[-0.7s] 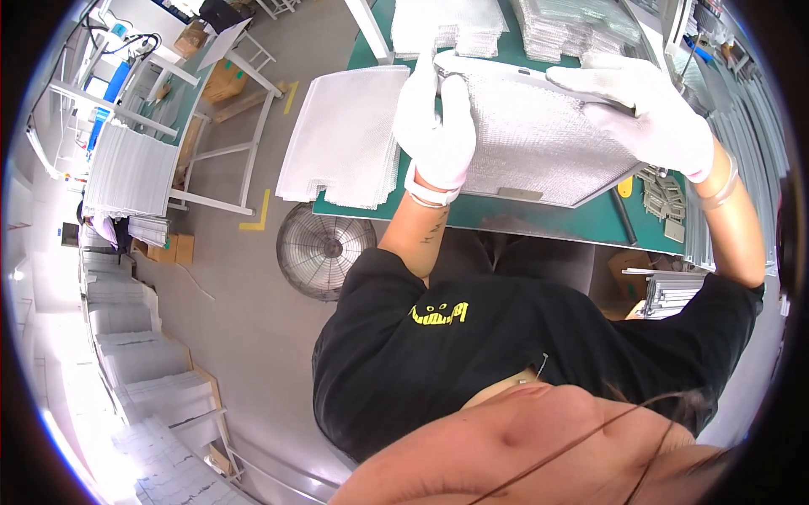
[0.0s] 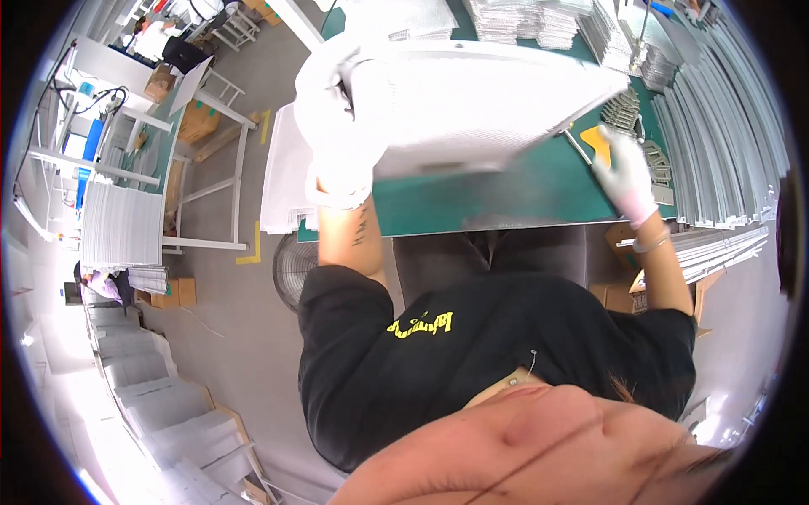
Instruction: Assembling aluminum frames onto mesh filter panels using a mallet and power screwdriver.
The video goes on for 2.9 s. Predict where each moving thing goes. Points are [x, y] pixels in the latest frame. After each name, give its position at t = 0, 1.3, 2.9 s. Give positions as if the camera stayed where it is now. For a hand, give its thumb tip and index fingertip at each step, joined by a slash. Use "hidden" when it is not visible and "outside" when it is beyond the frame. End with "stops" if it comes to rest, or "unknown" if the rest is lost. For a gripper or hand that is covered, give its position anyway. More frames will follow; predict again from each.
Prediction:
black-handled mallet: [582, 151] [640, 139] [596, 158]
left hand: [374, 73]/[356, 41] [587, 116]/[572, 109] [590, 114]/[587, 107]
right hand: [609, 155]/[607, 131] [681, 196]/[676, 152] unknown

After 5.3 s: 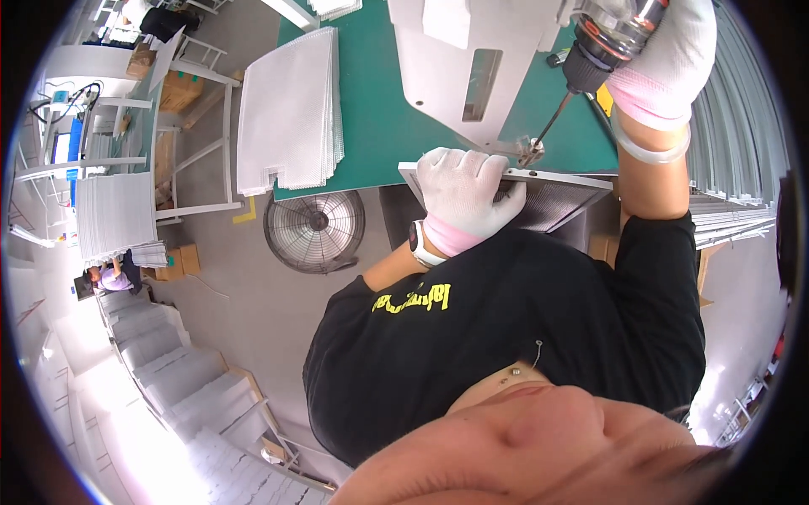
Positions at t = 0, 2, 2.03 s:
aluminum-framed mesh filter panel: [537, 196] [557, 179] [566, 178]
left hand: [512, 182]/[501, 168] [529, 164]/[527, 134] [531, 171]/[531, 143]

